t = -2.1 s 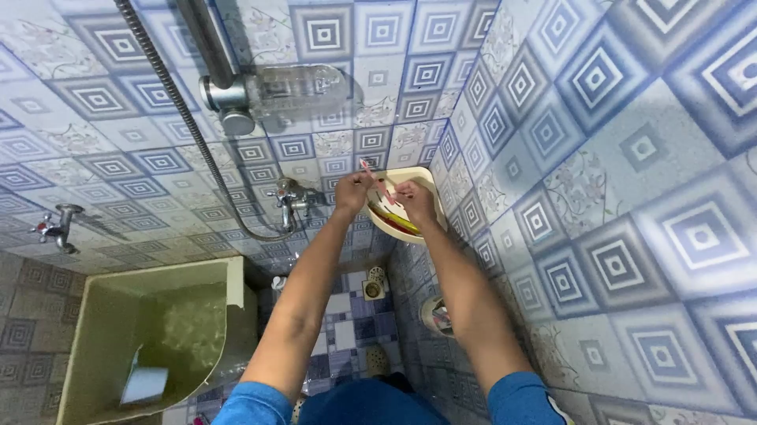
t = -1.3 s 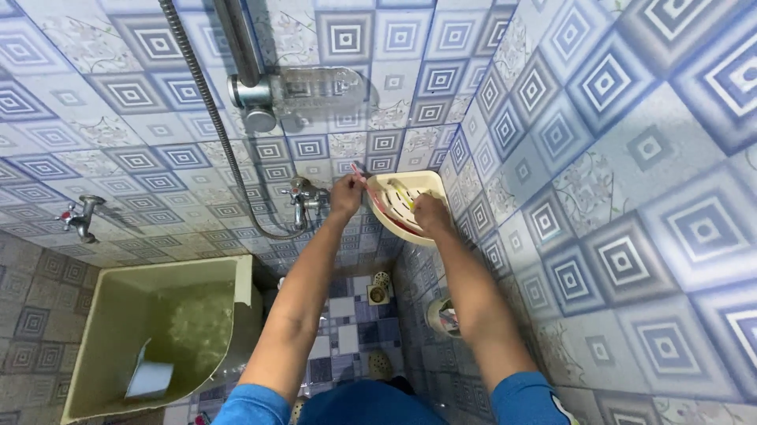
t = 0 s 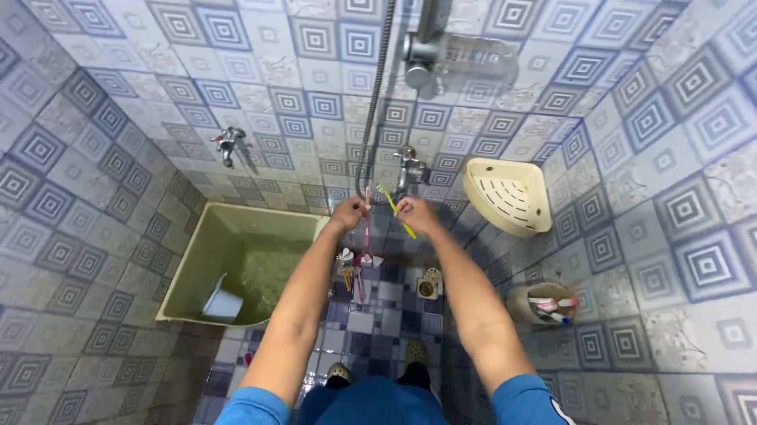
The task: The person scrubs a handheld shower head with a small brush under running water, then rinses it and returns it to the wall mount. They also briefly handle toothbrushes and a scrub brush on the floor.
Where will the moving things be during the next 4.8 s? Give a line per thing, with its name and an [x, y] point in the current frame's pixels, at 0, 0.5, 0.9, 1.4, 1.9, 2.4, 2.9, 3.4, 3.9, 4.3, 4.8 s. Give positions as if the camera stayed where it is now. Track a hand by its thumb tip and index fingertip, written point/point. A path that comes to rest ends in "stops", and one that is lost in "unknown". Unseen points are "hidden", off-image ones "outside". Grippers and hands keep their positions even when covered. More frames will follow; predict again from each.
pink toothbrush: [367, 215] [351, 233] [348, 234] [344, 249] [344, 278] [345, 282] stops
yellow toothbrush: [396, 213] [377, 232] [368, 237] [354, 244] [354, 272] [364, 283] [363, 278] stops
left hand: [369, 205]/[370, 211] [352, 230]/[355, 232] [350, 235]/[351, 237] [343, 243]/[343, 243] [341, 267]/[341, 268] [343, 286]/[343, 288] [347, 284]/[348, 285] [342, 287]/[343, 286] [342, 283]/[344, 283] [345, 283]/[347, 283] [343, 291]/[344, 289]
right hand: [397, 214]/[396, 210] [376, 231]/[376, 228] [369, 238]/[368, 235] [355, 244]/[355, 241] [354, 272]/[354, 269] [365, 282]/[364, 282] [363, 276]/[367, 275] [363, 274]/[363, 275] [351, 300]/[351, 295] stops

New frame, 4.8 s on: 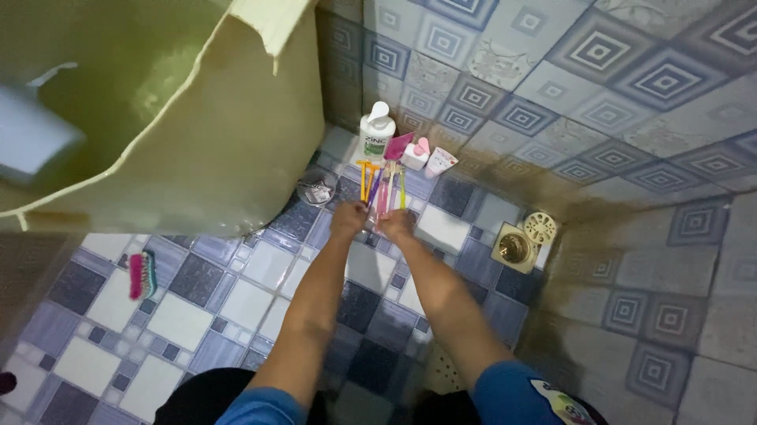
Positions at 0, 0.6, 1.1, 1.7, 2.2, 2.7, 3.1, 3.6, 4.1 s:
pink toothbrush: [382, 198] [382, 203] [392, 210] stops
yellow toothbrush: [402, 191] [402, 191] [402, 194] [395, 199] [461, 260] stops
left hand: [364, 212]/[366, 208] [360, 220]/[364, 211] [363, 211]/[371, 209] [363, 216]/[367, 209] [366, 203]/[370, 195] [390, 243]/[383, 247] [674, 235]/[636, 237] unknown
right hand: [376, 223]/[379, 218] [384, 216]/[386, 214] [404, 212]/[406, 204] [396, 212]/[395, 204] [410, 192]/[405, 189] [453, 237]/[451, 239] outside unknown

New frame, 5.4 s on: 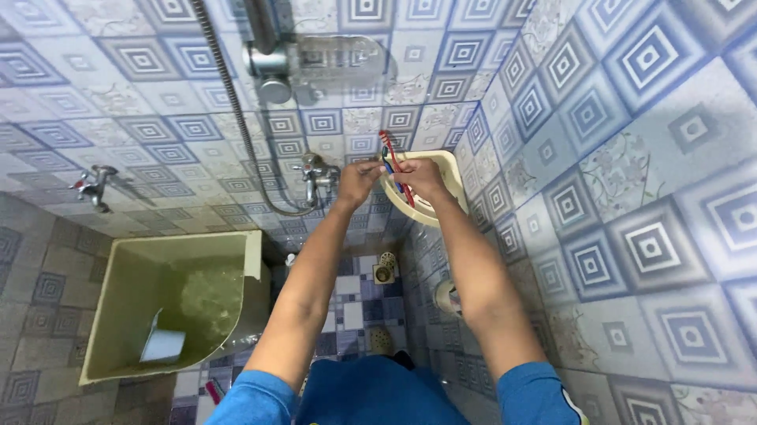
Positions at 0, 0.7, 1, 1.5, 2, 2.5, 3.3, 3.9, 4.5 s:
red toothbrush: [397, 169] [352, 202] [329, 223] [323, 248] [327, 278] [336, 272] [328, 276] [321, 281] [321, 280]
blue razor: [392, 172] [320, 212] [296, 235] [288, 258] [295, 295] [299, 288] [303, 281] stops
left hand: [385, 165]/[386, 160] [322, 196]/[322, 196] [299, 223]/[299, 219] [293, 260]/[292, 259] [299, 294]/[297, 295] [297, 288]/[295, 289] [303, 282]/[300, 283] stops
right hand: [389, 178]/[395, 169] [348, 207]/[355, 200] [331, 220]/[335, 219] [327, 251]/[328, 250] [332, 278]/[331, 277] [340, 271]/[341, 273] [330, 278]/[331, 277] [323, 282]/[323, 281] [324, 283]/[324, 282]

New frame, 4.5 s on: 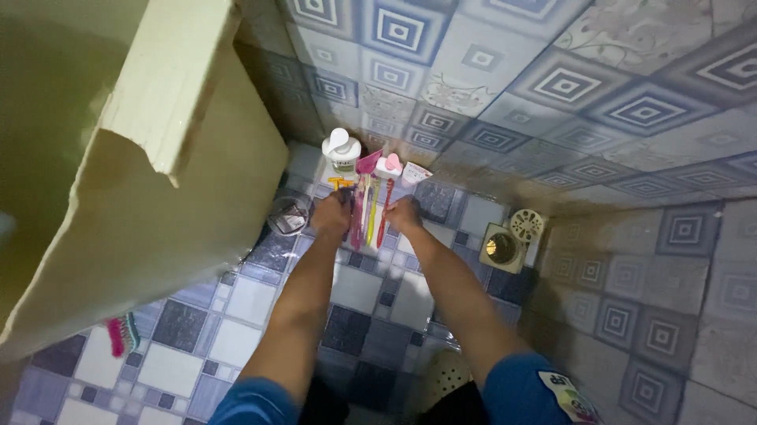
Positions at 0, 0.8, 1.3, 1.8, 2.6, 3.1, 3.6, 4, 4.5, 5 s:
red toothbrush: [384, 214] [384, 223] [377, 222] [386, 235] stops
blue razor: [347, 196] [331, 199] [331, 203] [335, 203] [333, 230] stops
white shampoo pump bottle: [341, 153] [341, 153] [341, 153] [341, 153] [341, 153] [344, 170] [313, 175] [318, 190] [342, 222] [323, 324]
left hand: [348, 202]/[341, 203] [333, 206]/[327, 205] [334, 208]/[325, 206] [335, 206]/[326, 209] [346, 167]/[310, 133] [345, 168]/[335, 145] [318, 159]/[309, 143] [326, 156]/[317, 135] [336, 162]/[318, 125] [345, 167]/[345, 160]
right hand: [383, 214]/[383, 213] [384, 216]/[382, 215] [382, 214]/[380, 207] [389, 211]/[387, 205] [414, 177]/[420, 180] [401, 176]/[400, 150] [401, 182]/[404, 151] [406, 183]/[409, 151] [417, 178]/[423, 154] [421, 163]/[421, 172]

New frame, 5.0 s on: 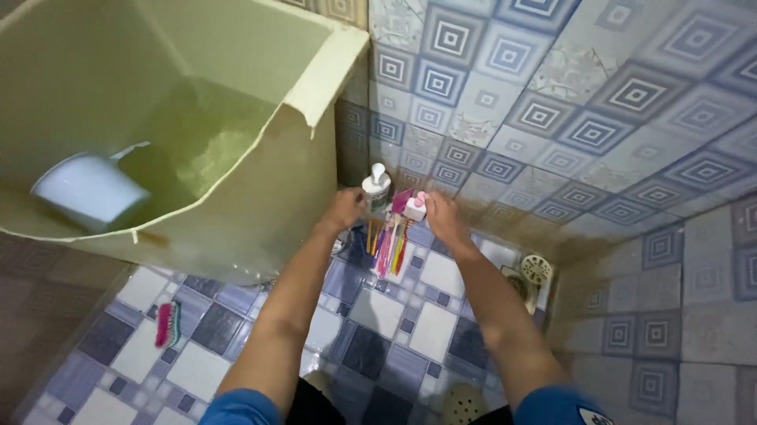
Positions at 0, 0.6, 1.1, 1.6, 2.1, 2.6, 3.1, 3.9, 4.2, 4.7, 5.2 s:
small white and pink tube: [429, 205] [432, 203] [435, 242] stops
left hand: [368, 202]/[368, 198] [352, 209]/[351, 203] [390, 218]/[391, 213] unknown
right hand: [427, 193]/[426, 203] [433, 205]/[433, 200] [442, 195]/[441, 179] outside unknown

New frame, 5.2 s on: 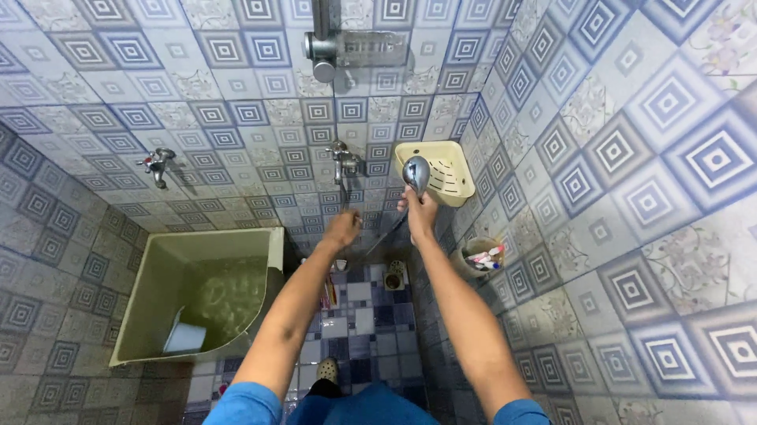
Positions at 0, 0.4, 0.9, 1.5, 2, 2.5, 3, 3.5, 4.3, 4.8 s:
chrome handheld shower head: [415, 176] [425, 185] [433, 188] [435, 194] [417, 184] [427, 177] [430, 170] [378, 161] [377, 155] [383, 152]
left hand: [359, 221]/[359, 217] [348, 175]/[356, 164] [343, 159]/[346, 163] [350, 156]/[352, 160] [415, 171]/[417, 166] [430, 158]/[431, 172] [404, 162]/[408, 168] [373, 167]/[368, 174] [383, 153]/[369, 154] [388, 146]/[374, 144]
right hand: [406, 186]/[402, 193] [414, 194]/[411, 203] [421, 198]/[420, 205] [421, 204]/[419, 208] [406, 201]/[408, 209] [420, 192]/[419, 208] [419, 184]/[428, 186] [371, 180]/[382, 174] [378, 184]/[380, 170] [382, 193]/[387, 177]

